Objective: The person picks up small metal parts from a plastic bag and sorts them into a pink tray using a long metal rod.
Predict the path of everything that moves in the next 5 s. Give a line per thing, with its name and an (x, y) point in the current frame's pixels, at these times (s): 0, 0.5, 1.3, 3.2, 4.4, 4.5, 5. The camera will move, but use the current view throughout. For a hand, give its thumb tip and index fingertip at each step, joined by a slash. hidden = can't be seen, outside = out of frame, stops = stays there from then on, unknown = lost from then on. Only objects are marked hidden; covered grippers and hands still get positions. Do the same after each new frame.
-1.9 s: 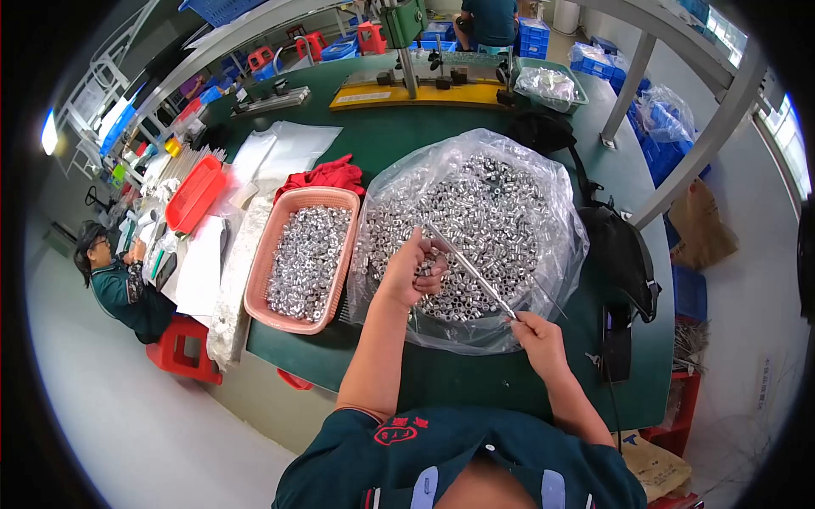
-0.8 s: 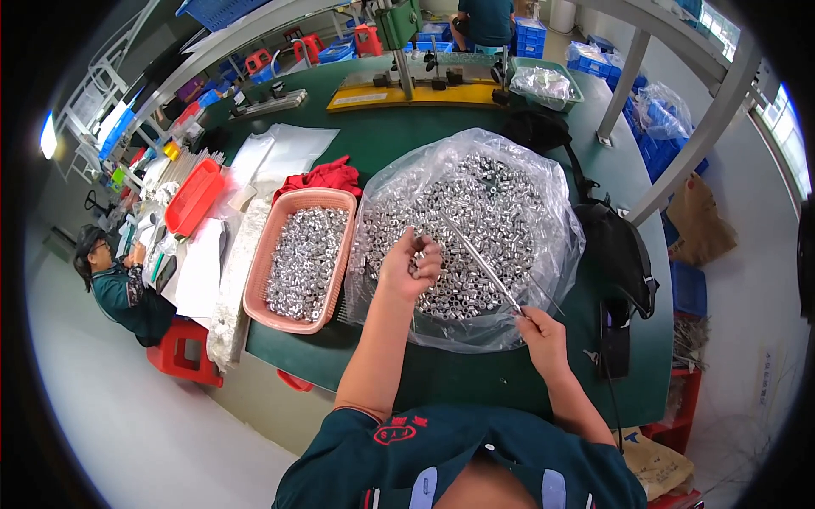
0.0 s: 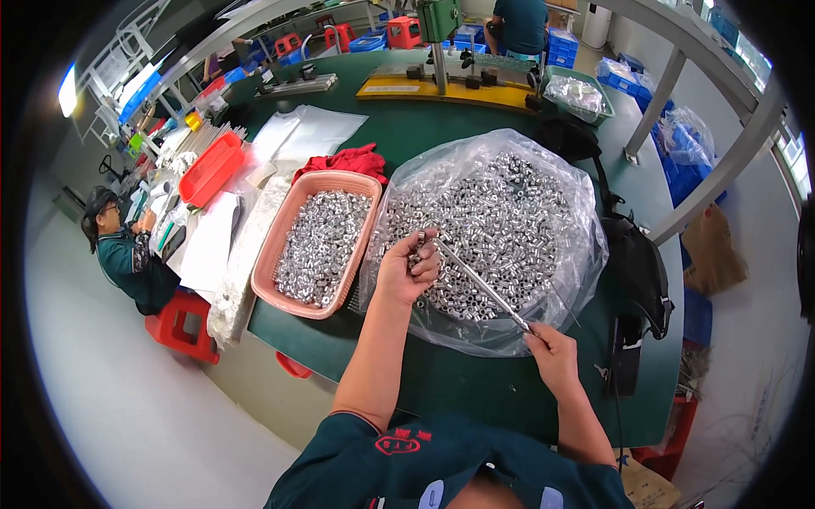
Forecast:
handful of small metal rings: (418, 256) (419, 258) (435, 265) (422, 258) (429, 257) stops
left hand: (415, 233)/(432, 231) (421, 235)/(436, 236) (440, 241)/(462, 243) (417, 227)/(434, 240) (432, 232)/(442, 238) stops

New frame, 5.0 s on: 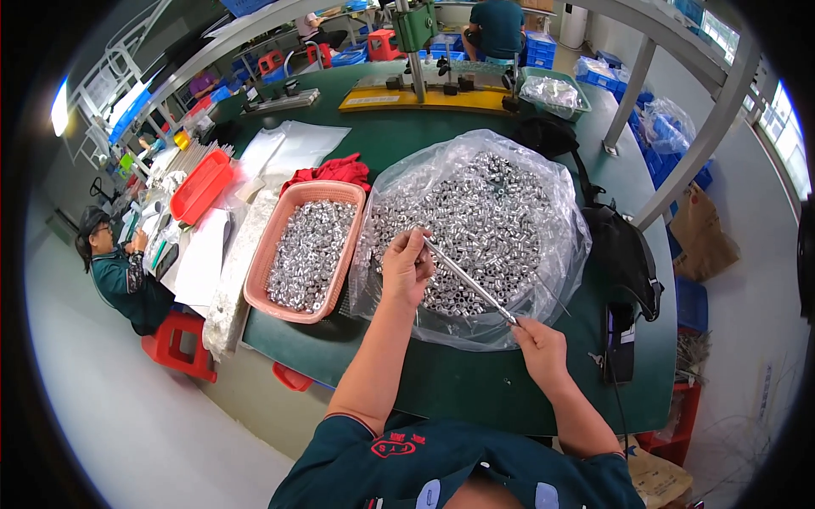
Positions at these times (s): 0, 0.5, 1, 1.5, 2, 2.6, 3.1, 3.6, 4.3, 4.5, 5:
handful of small metal rings: (419, 258) (435, 268) (405, 257) (401, 256) (405, 260) (416, 261) (432, 272) (401, 253) (419, 263) (423, 264) (399, 258)
left hand: (415, 230)/(427, 234) (436, 238)/(453, 242) (399, 232)/(412, 232) (397, 233)/(406, 227) (405, 236)/(415, 235) (405, 232)/(421, 237) (419, 236)/(457, 250) (398, 241)/(408, 227) (418, 240)/(436, 238) (418, 235)/(443, 239) (397, 245)/(410, 230)

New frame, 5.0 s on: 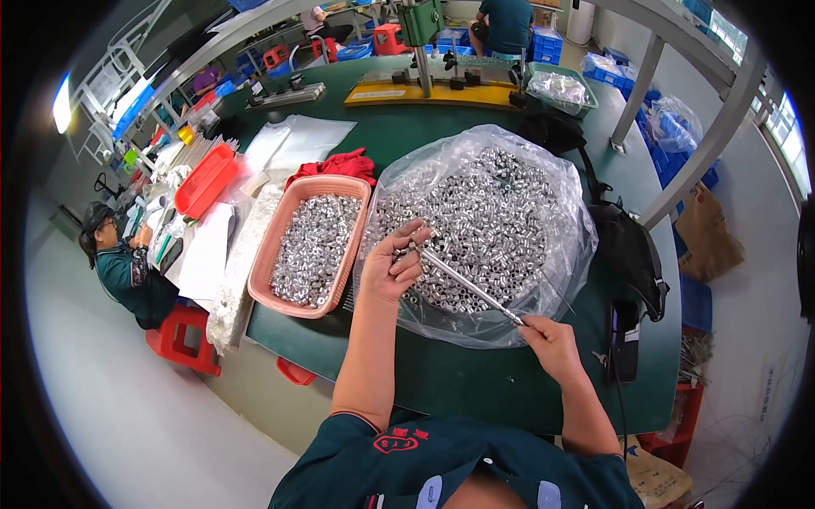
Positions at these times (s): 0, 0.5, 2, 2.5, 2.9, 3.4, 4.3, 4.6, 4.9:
handful of small metal rings: (404, 252) (419, 250) (401, 249) (403, 255) (412, 262) (408, 255) (411, 258) (422, 262) (418, 261)
left hand: (402, 239)/(416, 224) (415, 225)/(432, 230) (400, 233)/(407, 217) (407, 239)/(412, 218) (420, 238)/(425, 222) (410, 233)/(419, 217) (414, 233)/(426, 217) (419, 230)/(437, 223) (414, 227)/(434, 226)
right hand: (523, 329)/(523, 321) (523, 323)/(524, 315) (515, 332)/(509, 335) (515, 335)/(512, 335) (514, 336)/(513, 334) (518, 329)/(519, 327) unknown

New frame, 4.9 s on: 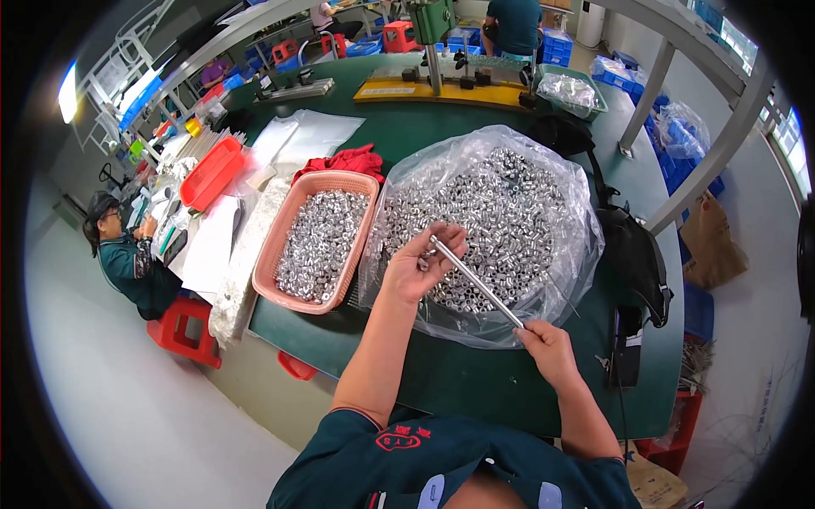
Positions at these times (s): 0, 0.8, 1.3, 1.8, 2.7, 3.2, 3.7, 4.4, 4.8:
long metal rod: (480, 285) (404, 219) (371, 252) (474, 253) (474, 280) (475, 281) (481, 272) (479, 284) (472, 290)
handful of small metal rings: (424, 261) (430, 293) (366, 268) (387, 236) (415, 250) (423, 255) (421, 255) (422, 257) (410, 255)
left hand: (421, 227)/(441, 226) (435, 255)/(452, 264) (354, 232)/(372, 239) (363, 210)/(390, 202) (417, 227)/(422, 206) (424, 225)/(437, 212) (416, 222)/(439, 216) (426, 229)/(436, 214) (403, 217)/(422, 212)
right hand: (522, 332)/(518, 330) (450, 273)/(442, 280) (426, 299)/(434, 303) (516, 326)/(509, 329) (522, 326)/(526, 323) (520, 328)/(523, 327) (527, 322)/(529, 323) (525, 325)/(529, 324) (526, 329)/(530, 327)

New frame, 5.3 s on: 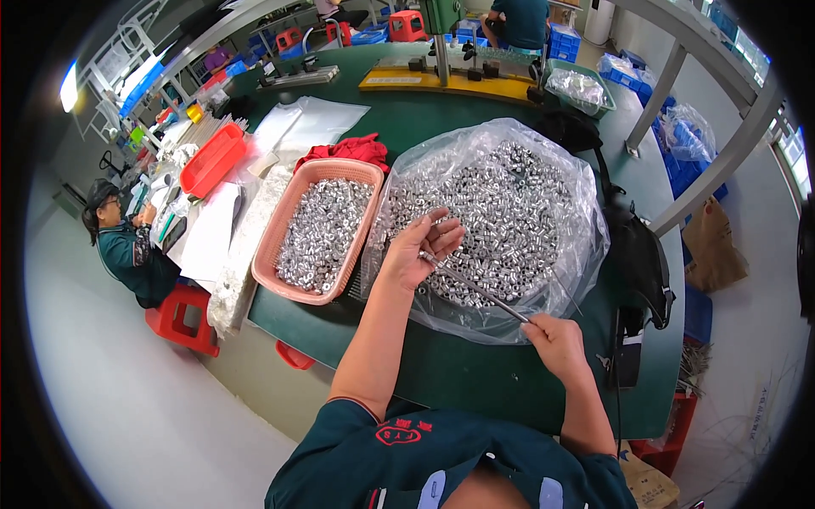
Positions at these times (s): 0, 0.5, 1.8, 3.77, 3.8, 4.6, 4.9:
long metal rod: (476, 289) (473, 287) (468, 286) (520, 238) (522, 238) (522, 240) (510, 255)
handful of small metal rings: hidden hidden hidden hidden hidden (468, 211) (430, 216)
left hand: (425, 217)/(443, 211) (416, 215)/(441, 211) (393, 202)/(447, 200) (470, 232)/(462, 208) (476, 231)/(468, 205) (482, 222)/(471, 216) (428, 190)/(438, 196)
right hand: (527, 327)/(531, 325) (527, 326)/(531, 323) (518, 328)/(518, 334) (544, 304)/(541, 310) (545, 304)/(541, 310) (543, 304)/(542, 311) (535, 309)/(534, 313)

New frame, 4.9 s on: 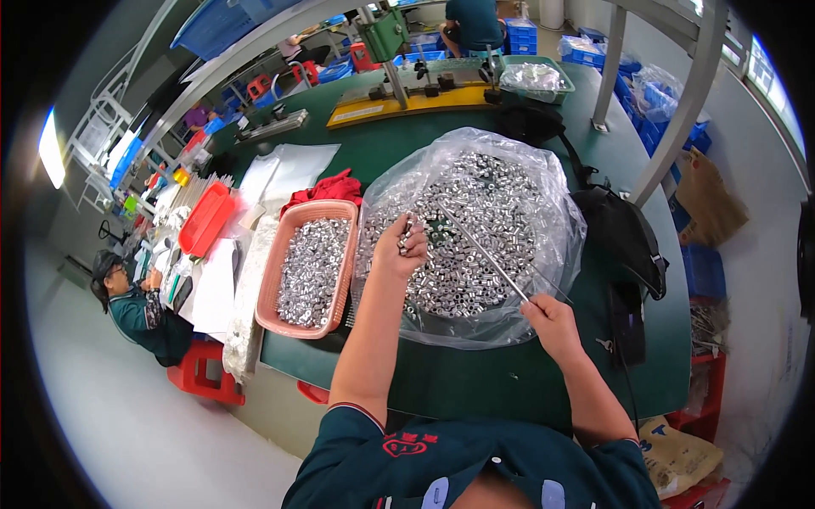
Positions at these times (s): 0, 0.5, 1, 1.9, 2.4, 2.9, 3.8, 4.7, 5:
long metal rod: (490, 260) (472, 282) (466, 279) (466, 282) (473, 273) (470, 281) (464, 282) (470, 279) (471, 278)
handful of small metal rings: (409, 238) (399, 261) (407, 258) (401, 265) (404, 266) (403, 264) (398, 261) (412, 260) (406, 260)
left hand: (402, 213)/(411, 218) (387, 235)/(398, 240) (403, 234)/(409, 240) (399, 236)/(416, 246) (403, 239)/(418, 240) (403, 237)/(412, 245) (390, 234)/(406, 244) (399, 231)/(430, 245) (400, 237)/(425, 239)

